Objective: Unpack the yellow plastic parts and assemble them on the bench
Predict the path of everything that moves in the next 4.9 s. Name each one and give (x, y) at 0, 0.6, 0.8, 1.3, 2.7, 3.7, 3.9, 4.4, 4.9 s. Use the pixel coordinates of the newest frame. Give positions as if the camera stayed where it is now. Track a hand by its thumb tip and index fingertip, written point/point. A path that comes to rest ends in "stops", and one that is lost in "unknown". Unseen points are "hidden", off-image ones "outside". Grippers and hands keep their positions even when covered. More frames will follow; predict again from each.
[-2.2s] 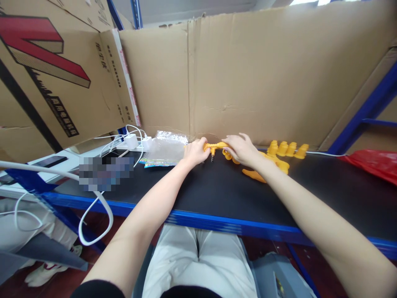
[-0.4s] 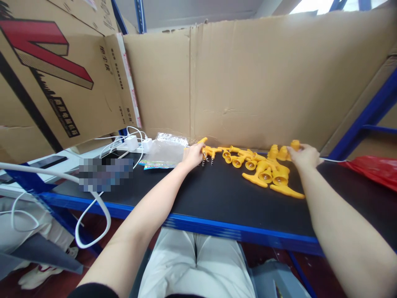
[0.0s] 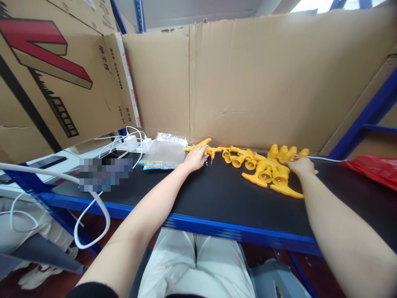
yellow plastic corkscrew sleeve: hidden hidden hidden hidden (231, 138) (228, 150) (231, 154) stops
yellow corkscrew with sleeve: (259, 175) (259, 175) (259, 175) (250, 175) (246, 177) stops
yellow corkscrew with sleeve: (282, 181) (282, 181) (282, 181) (272, 182) (267, 185) stops
left hand: (207, 155)/(209, 146) (205, 157)/(210, 148) (204, 157)/(210, 147) (206, 157)/(210, 147) (221, 157)/(220, 144) (209, 153)/(211, 151) (210, 153)/(212, 151) (212, 154)/(215, 146) (211, 154)/(215, 148)

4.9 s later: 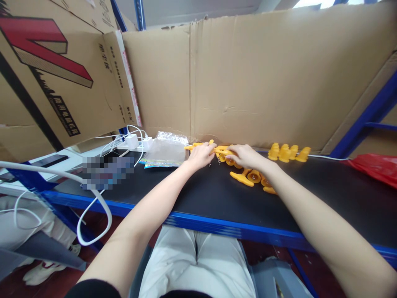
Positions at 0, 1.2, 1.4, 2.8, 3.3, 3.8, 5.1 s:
yellow T-handle corkscrew: (213, 147) (212, 148) (212, 148) (211, 152) (210, 150) (203, 145) (203, 147)
yellow plastic corkscrew sleeve: (229, 152) (227, 151) (227, 151) (226, 150) (238, 146) (236, 148) (298, 160)
left hand: (212, 153)/(216, 147) (211, 153)/(213, 149) (211, 154)/(213, 149) (216, 157)/(212, 157) (211, 154)/(211, 154) (208, 150)/(208, 145) (207, 156)/(206, 142)
right hand: (226, 155)/(226, 155) (225, 155)/(224, 152) (226, 155)/(226, 154) (226, 153)/(224, 150) (239, 147)/(237, 147) (235, 149)/(234, 148) (299, 153)/(296, 159)

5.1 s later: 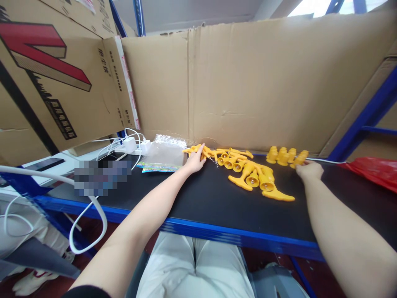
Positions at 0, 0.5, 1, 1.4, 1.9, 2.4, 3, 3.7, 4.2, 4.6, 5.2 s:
yellow T-handle corkscrew: hidden hidden hidden hidden hidden hidden hidden hidden (220, 149) (215, 139) (201, 144)
yellow plastic corkscrew sleeve: hidden hidden hidden hidden hidden hidden hidden hidden (226, 146) (231, 138) (217, 154)
left hand: (205, 159)/(204, 146) (204, 160)/(202, 145) (203, 157)/(205, 153) (203, 161)/(202, 152) (207, 160)/(208, 153) (206, 162)/(210, 157) (212, 167)/(215, 160) (212, 167)/(213, 159) (212, 167)/(212, 158) (210, 162)/(212, 152) (202, 147)/(204, 143)
right hand: (297, 157)/(294, 162) (304, 159)/(303, 155) (248, 153)/(245, 153) (241, 159)/(238, 161) (241, 159)/(238, 162) (241, 159)/(238, 162) (228, 156)/(226, 153) (222, 156)/(221, 155) (227, 144)/(226, 144) (232, 135)/(233, 136) (227, 143)/(225, 149)

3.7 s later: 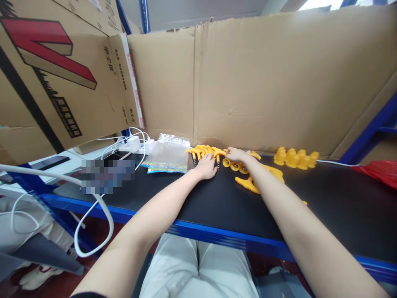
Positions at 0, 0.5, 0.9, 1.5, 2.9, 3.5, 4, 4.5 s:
yellow T-handle corkscrew: hidden (225, 149) (221, 139) (207, 144) (214, 157) stops
yellow plastic corkscrew sleeve: hidden (232, 146) (238, 138) (224, 154) (229, 159) stops
left hand: (218, 168)/(218, 159) (217, 168)/(217, 159) (216, 162)/(217, 153) (207, 148)/(209, 143) (216, 161)/(215, 156) stops
right hand: (227, 156)/(226, 155) (233, 144)/(232, 145) (239, 135)/(240, 136) (235, 144)/(232, 150) (229, 162)/(228, 160) (230, 161)/(228, 158) stops

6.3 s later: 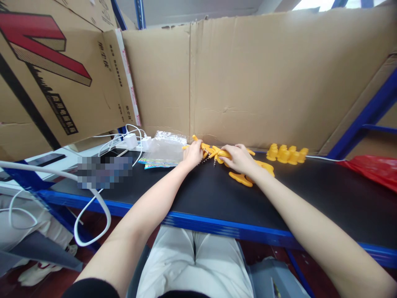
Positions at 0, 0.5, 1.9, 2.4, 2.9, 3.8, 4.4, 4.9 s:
yellow plastic corkscrew sleeve: (225, 154) (224, 155) (258, 142) (281, 157) stops
left hand: (201, 148)/(203, 143) (209, 152)/(208, 141) (202, 149)/(200, 142) (202, 150)/(201, 144) (202, 151)/(202, 143) (212, 162)/(216, 162) (212, 164)/(215, 165) (211, 164)/(213, 158)
right hand: (221, 156)/(220, 152) (220, 157)/(220, 153) (252, 141)/(256, 141) (274, 157)/(280, 155) unknown

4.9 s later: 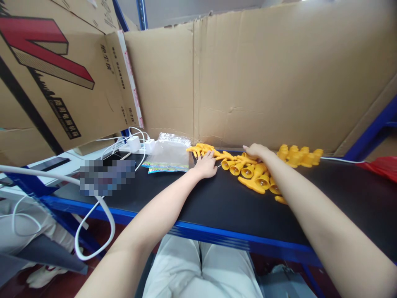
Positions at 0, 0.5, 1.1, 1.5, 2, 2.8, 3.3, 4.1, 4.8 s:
yellow corkscrew with sleeve: (249, 155) (241, 153) (226, 151) (221, 155) (225, 155) stops
left hand: (217, 168)/(218, 161) (215, 167)/(214, 160) (218, 155)/(223, 141) (222, 160)/(219, 156) (219, 159)/(219, 153) (218, 160)/(219, 153) (218, 160)/(218, 153) stops

